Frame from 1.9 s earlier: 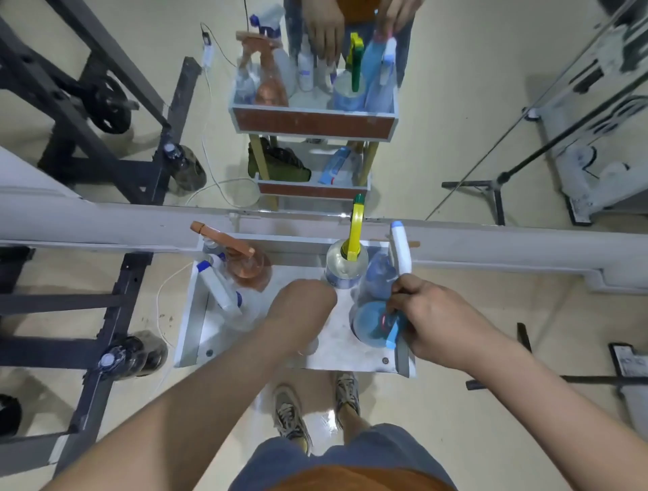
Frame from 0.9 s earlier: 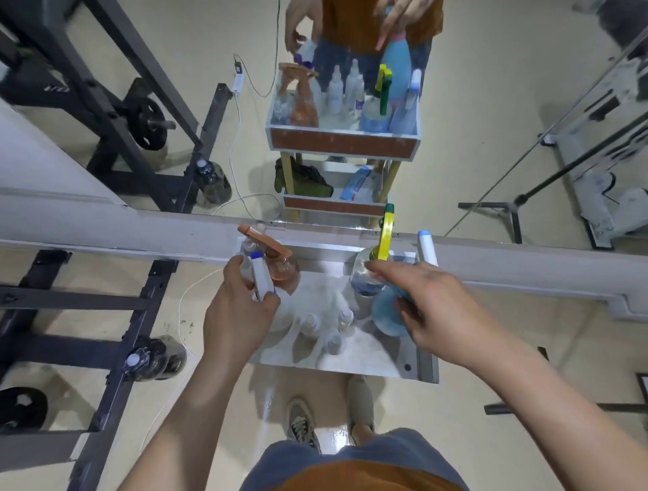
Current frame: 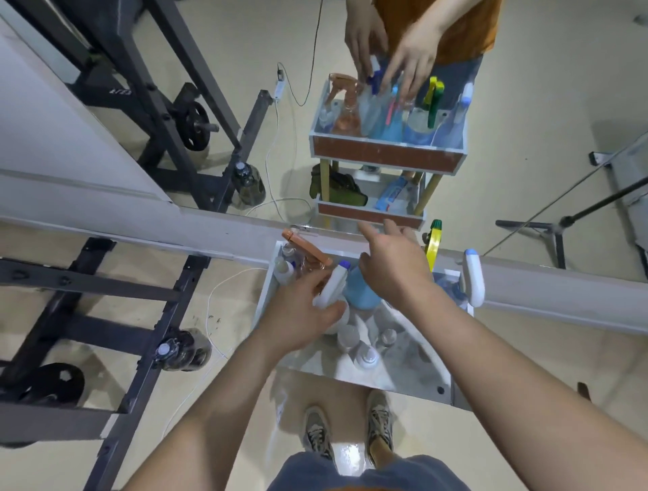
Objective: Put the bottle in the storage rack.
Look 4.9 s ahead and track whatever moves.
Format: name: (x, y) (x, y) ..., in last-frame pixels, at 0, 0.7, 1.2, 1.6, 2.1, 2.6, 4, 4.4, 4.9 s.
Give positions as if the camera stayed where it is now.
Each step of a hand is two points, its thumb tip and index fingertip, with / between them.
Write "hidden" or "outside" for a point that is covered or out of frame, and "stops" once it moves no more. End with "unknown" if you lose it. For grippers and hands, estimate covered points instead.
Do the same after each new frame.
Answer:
blue spray bottle: (361, 290) (348, 281) (348, 281) (348, 281) (360, 277) (352, 280) (364, 276) (364, 280) (367, 282)
white spray bottle with dark blue nozzle: (333, 302) (330, 309) (330, 309) (330, 309) (330, 309) (330, 309) (336, 275) stops
orange spray bottle: (312, 261) (304, 269) (301, 269) (301, 268) (307, 253) (309, 265) (293, 263) stops
small clear bottle with purple label: (287, 267) (287, 267) (285, 282) (283, 293) hidden hidden hidden (280, 303) (280, 303)
left hand: (343, 299)/(343, 274) (284, 348)/(283, 340) (285, 253)/(287, 247) (293, 294)/(292, 283) (312, 259)/(302, 224) (309, 252)/(310, 241) (341, 259)/(327, 258) (337, 252)/(325, 255) (348, 254)/(318, 231)
right hand: (370, 254)/(363, 224) (311, 259)/(315, 258) (314, 248)/(320, 252) (299, 250)/(317, 257) (363, 253)/(380, 245) (362, 266)/(330, 225) (372, 256)/(386, 246) (370, 253)/(380, 259) (361, 256)/(379, 269)

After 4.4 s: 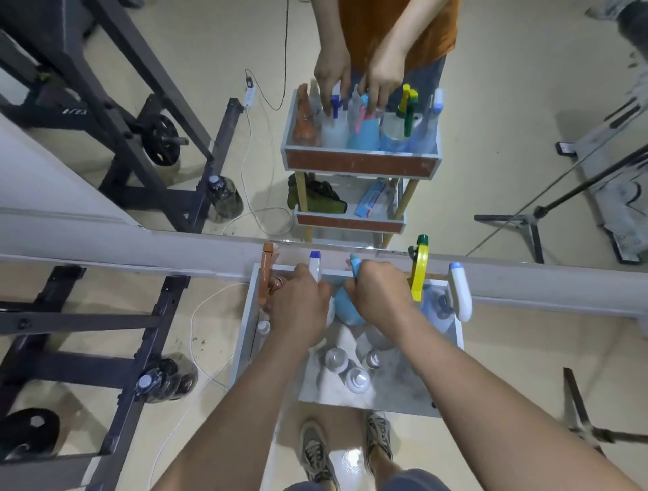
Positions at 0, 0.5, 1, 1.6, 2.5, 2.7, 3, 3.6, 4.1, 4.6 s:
small clear bottle: (372, 360) (372, 360) (375, 361) (379, 361) (455, 344) (451, 345) stops
small white bottle: (356, 379) (356, 379) (356, 379) (361, 381) (451, 365) (449, 365) (447, 364) (433, 367) (420, 346) (422, 342)
left hand: (317, 275)/(306, 278) (329, 278)/(296, 255) (361, 276)/(351, 265) (349, 408)/(348, 389) (452, 369)/(455, 357) (402, 365)/(414, 345) (349, 366)/(350, 343) (426, 372)/(428, 348) (429, 347)/(425, 341) (428, 347)/(428, 334)
right hand: (352, 274)/(363, 280) (343, 277)/(363, 288) (365, 302)/(357, 294) (375, 371)/(371, 356) (455, 360)/(452, 335) (446, 373)/(467, 333) (438, 362)/(450, 332) (429, 370)/(449, 331) (450, 352)/(447, 345) (451, 352)/(450, 331)

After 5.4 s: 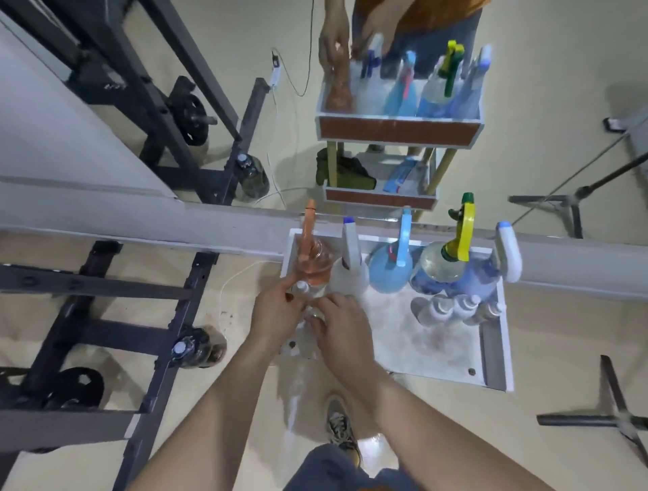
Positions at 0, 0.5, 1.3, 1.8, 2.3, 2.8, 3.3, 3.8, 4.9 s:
small white bottle: (435, 311) hidden hidden hidden hidden hidden hidden hidden (491, 296)
small white bottle: (313, 316) (409, 303) (410, 300) (410, 300) (410, 300) (410, 300) (410, 300) (410, 300) hidden
small clear bottle with purple label: (301, 291) (397, 307) (389, 301) (389, 301) (389, 301) (389, 301) (389, 301) (389, 301) hidden
left hand: (308, 290)/(312, 277) (397, 316)/(402, 300) (487, 308)/(477, 297) (479, 299)/(479, 295) (483, 296)/(480, 290) (475, 301)/(476, 299) (476, 307)/(462, 298) (475, 311)/(467, 312) (450, 306)/(455, 291)
right hand: (314, 320)/(312, 314) (416, 315)/(419, 314) (493, 312)/(490, 297) (487, 310)/(490, 304) (495, 312)/(494, 303) (494, 311)/(495, 304) (491, 312)/(493, 308) (491, 314)/(493, 309) (475, 311)/(474, 292)

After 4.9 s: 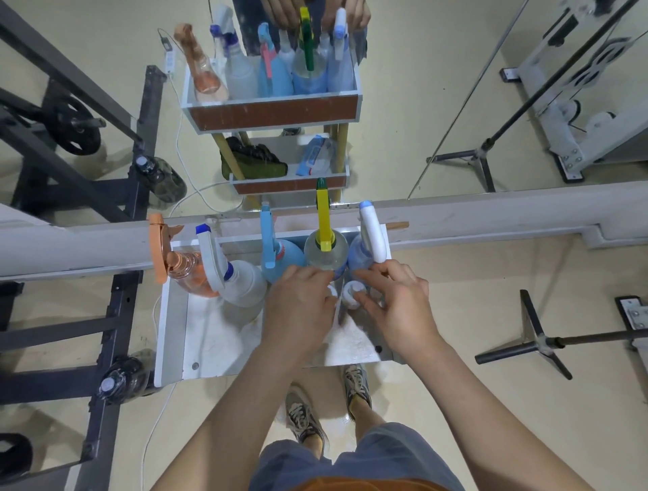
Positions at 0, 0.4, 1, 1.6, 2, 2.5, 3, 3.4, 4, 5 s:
left hand: (331, 297)/(335, 280) (321, 297)/(321, 294) (323, 299)/(322, 292) (328, 291)/(320, 292) (322, 310)/(328, 303) (323, 297)/(327, 281) (277, 304)/(279, 278) (268, 303)/(273, 304) (271, 296)/(273, 291) (244, 286)/(221, 264)
right hand: (359, 295)/(355, 276) (359, 293)/(357, 286) (356, 292)/(357, 281) (354, 292)/(354, 285) (353, 293)/(354, 285) (349, 297)/(344, 279) (296, 306)/(291, 293) (301, 304)/(300, 297) (298, 302)/(298, 294) (267, 275)/(254, 228)

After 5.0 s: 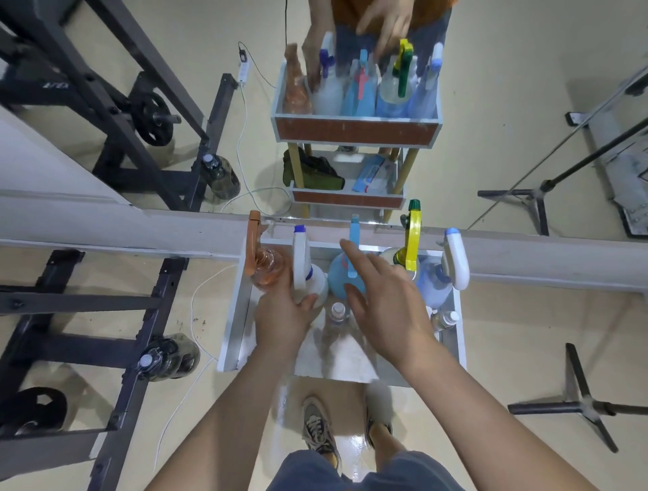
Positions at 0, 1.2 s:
right hand: (349, 284)/(344, 237) (347, 266)/(343, 246)

